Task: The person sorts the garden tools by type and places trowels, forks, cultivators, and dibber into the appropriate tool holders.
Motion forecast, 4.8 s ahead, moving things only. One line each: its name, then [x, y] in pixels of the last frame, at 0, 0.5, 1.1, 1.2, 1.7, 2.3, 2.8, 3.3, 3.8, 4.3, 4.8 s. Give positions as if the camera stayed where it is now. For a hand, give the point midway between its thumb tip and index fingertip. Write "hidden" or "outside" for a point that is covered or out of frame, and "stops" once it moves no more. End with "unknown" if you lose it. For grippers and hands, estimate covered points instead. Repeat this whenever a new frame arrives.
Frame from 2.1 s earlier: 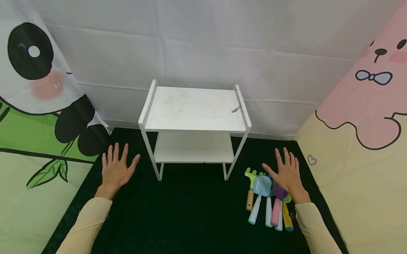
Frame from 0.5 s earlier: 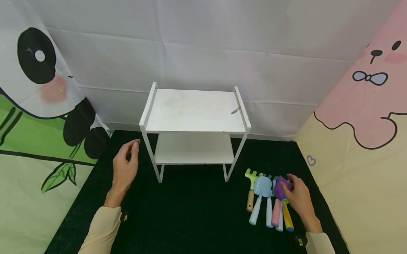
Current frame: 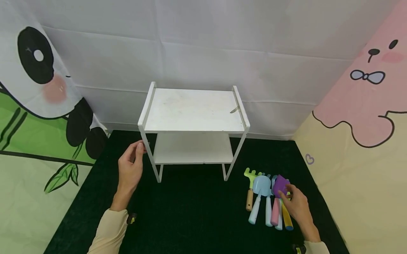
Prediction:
purple toy shovel with pink handle: [278, 198] [278, 198] [277, 197] [278, 198] [278, 199] [277, 199] [278, 198] [278, 193] [276, 190] [273, 187] [270, 184]
right hand: [276, 189] [273, 198] [270, 202] [270, 203] [271, 203] [271, 201] [272, 201] [272, 197] [270, 195] [268, 192] [265, 190]

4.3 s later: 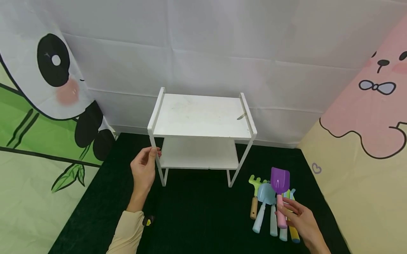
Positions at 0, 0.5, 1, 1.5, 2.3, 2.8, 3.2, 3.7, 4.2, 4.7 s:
purple toy shovel with pink handle: [279, 195] [276, 191] [272, 189] [263, 186] [241, 174] [229, 160] [223, 149] [212, 136] [202, 125] [194, 120]
right hand: [274, 200] [271, 198] [267, 196] [260, 195] [240, 185] [229, 171] [221, 160] [209, 146] [199, 134] [188, 127]

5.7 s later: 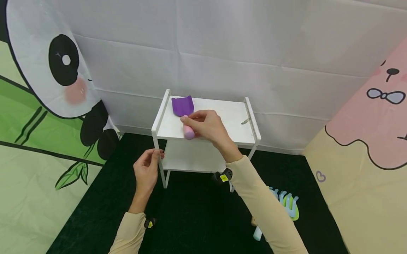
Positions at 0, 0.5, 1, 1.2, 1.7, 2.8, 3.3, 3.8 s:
right hand: [179, 120] [177, 115] [177, 116] [177, 116] [181, 118] [198, 146] [210, 161] [218, 173]

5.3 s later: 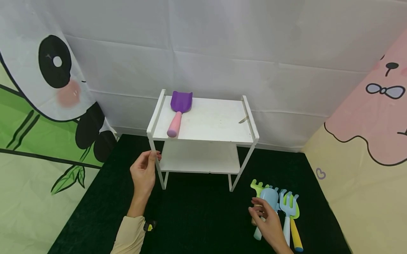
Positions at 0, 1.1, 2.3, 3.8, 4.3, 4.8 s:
light blue toy shovel: [266, 209] [266, 209] [267, 212] [265, 201] [260, 198] [250, 192]
right hand: [244, 201] [257, 220] [258, 223] [258, 217] [255, 215] [248, 210]

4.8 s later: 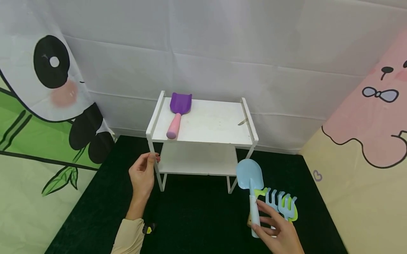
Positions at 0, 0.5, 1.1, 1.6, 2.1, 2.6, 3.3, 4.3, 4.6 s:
light blue toy shovel: [252, 192] [241, 181] [234, 168] [228, 154] [222, 141] [217, 131] [215, 120] [206, 115] [205, 114]
right hand: [247, 211] [238, 202] [232, 188] [227, 174] [221, 159] [215, 146] [211, 131] [201, 122] [199, 121]

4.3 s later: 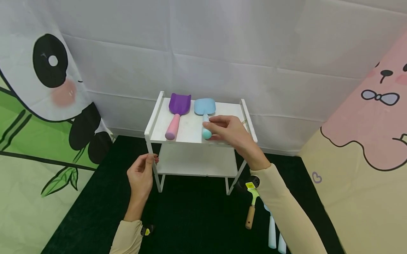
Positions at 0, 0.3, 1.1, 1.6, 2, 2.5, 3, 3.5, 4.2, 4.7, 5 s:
right hand: [201, 123] [199, 122] [203, 125] [209, 133] [213, 143] [222, 154] [230, 164] [234, 173] [241, 186] [244, 193] [245, 197]

